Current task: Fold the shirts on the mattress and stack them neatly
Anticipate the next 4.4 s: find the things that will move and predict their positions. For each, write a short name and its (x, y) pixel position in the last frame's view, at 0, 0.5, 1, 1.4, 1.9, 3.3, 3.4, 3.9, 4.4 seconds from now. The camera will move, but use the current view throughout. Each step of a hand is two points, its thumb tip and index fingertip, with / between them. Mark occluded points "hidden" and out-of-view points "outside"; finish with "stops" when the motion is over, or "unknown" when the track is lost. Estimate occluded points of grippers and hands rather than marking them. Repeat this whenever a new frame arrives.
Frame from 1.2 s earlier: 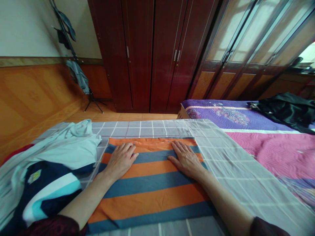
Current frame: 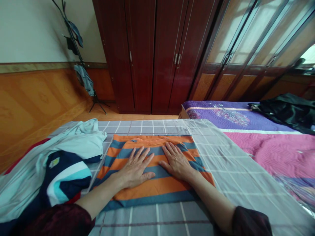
orange and blue striped shirt: (154, 170) (154, 168) (157, 168) (157, 169) (153, 169) (121, 173) (123, 172) stops
left hand: (155, 175)/(155, 155) (119, 191)/(125, 168) (108, 207)/(114, 188) (85, 213)/(95, 216) (110, 163)/(114, 160) (106, 166)/(109, 151) (106, 168)/(109, 152) (104, 169)/(111, 151) (107, 172)/(113, 159)
right hand: (159, 163)/(162, 147) (184, 172)/(184, 156) (207, 179)/(210, 177) (209, 183)/(212, 183) (200, 174)/(207, 182) (110, 144)/(113, 141) (114, 140)/(120, 136) (120, 134)/(121, 136) (114, 145)/(117, 137)

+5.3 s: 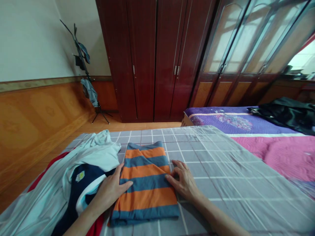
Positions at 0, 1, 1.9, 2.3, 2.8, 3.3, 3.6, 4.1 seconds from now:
orange and blue striped shirt: (146, 182) (156, 181) (160, 193) (157, 189) (158, 187) (157, 188) (158, 188) (157, 192)
left hand: (130, 179)/(126, 163) (147, 195)/(140, 166) outside/(210, 213) outside/(206, 212) (203, 233)/(205, 211) outside/(203, 211) (203, 232)/(201, 204) (192, 221)/(186, 185)
right hand: (169, 175)/(172, 179) (175, 174)/(178, 177) (173, 154)/(167, 149) (170, 150)/(168, 153) (169, 147)/(166, 149) (167, 153)/(164, 148) stops

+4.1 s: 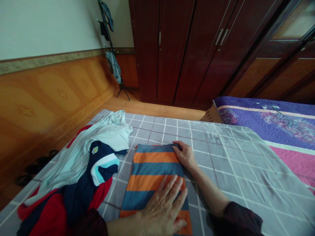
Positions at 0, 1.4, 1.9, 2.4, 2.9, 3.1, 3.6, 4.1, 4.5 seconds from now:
orange and blue striped shirt: (156, 184) (154, 194) (153, 197) (157, 195) (159, 187) (159, 186) (157, 190) (153, 196) (154, 198)
left hand: (183, 224)/(186, 190) (177, 175)/(181, 158) (156, 184)/(160, 166) (179, 149)/(176, 149) (182, 151)/(183, 142) (183, 152)/(182, 138) (179, 169)/(182, 153) (184, 178)/(187, 162) (163, 181)/(164, 159)
right hand: (174, 146)/(172, 143) outside/(159, 204) outside/(160, 205) outside/(160, 205) (166, 220)/(161, 202) (167, 217)/(161, 202) outside/(160, 203) outside/(159, 205) outside/(158, 206)

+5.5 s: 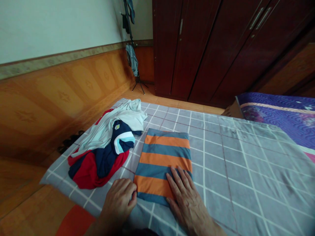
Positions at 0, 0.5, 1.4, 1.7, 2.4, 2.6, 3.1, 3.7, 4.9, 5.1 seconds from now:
orange and blue striped shirt: (164, 164) (163, 165) (165, 171) (165, 167) (194, 174) (231, 191) (286, 198) (283, 193) (253, 153) (253, 153)
left hand: (131, 189)/(134, 193) (127, 186)/(132, 185) (150, 147)/(148, 136) (162, 138)/(157, 130) (190, 142)/(186, 139) (223, 146)/(218, 141) (257, 150)/(258, 143) outside/(276, 217) (161, 145)/(165, 134) (123, 128)/(122, 119)
right hand: (170, 195)/(167, 175) (170, 195)/(167, 175) (196, 192)/(195, 173) (192, 204)/(187, 193) (233, 215)/(223, 209) outside outside (302, 185)/outside unknown

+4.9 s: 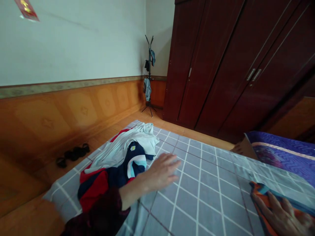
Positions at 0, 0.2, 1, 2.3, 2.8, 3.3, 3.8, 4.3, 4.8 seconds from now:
pale grey-green T-shirt: (125, 144) (125, 144) (135, 138) (179, 176) (209, 193) (236, 210) (205, 211) (195, 199) (191, 202)
left hand: (177, 177)/(181, 165) (139, 151)/(139, 142) (137, 135)/(139, 137) (200, 223)/(201, 195) (160, 174)/(165, 169) (190, 139)/(194, 131) outside (159, 169)/(159, 170) (154, 206)/(162, 186)

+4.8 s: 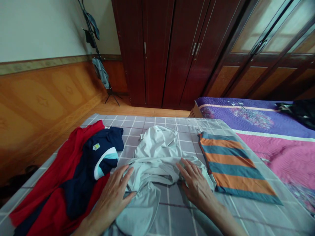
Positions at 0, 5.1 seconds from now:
red and navy shirt: (76, 177) (56, 190)
left hand: (130, 188)/(134, 168) (90, 160)/(98, 147)

